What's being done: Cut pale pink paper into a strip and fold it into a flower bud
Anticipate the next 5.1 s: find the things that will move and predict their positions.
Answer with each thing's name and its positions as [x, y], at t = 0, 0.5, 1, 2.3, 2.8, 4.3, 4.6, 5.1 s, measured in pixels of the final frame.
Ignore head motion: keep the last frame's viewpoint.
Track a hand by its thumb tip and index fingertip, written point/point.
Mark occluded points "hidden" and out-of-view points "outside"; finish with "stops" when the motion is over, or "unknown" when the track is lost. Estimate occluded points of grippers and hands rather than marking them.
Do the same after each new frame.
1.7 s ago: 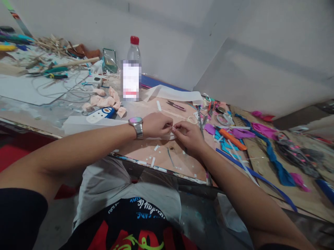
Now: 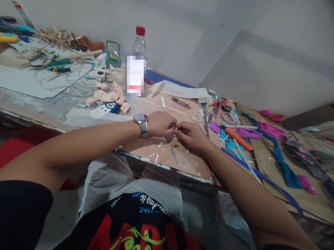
right hand: [175, 131]/[174, 133] [175, 131]/[175, 133] [175, 131]/[174, 133] [174, 131]/[175, 134] [174, 132]/[175, 134] [175, 128]/[175, 129] [180, 123]/[178, 124] [176, 126]/[176, 128]

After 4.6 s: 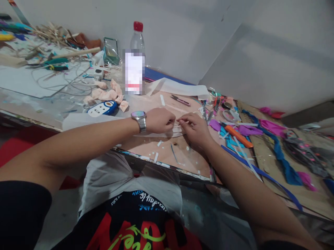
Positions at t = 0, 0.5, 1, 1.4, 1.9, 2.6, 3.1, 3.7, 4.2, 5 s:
right hand: [180, 120]/[178, 121] [176, 124]/[176, 126] [176, 125]/[176, 126] [176, 124]/[177, 126] [176, 125]/[176, 125] [175, 125]/[176, 124] [176, 126]/[176, 124] [177, 125]/[176, 123] stops

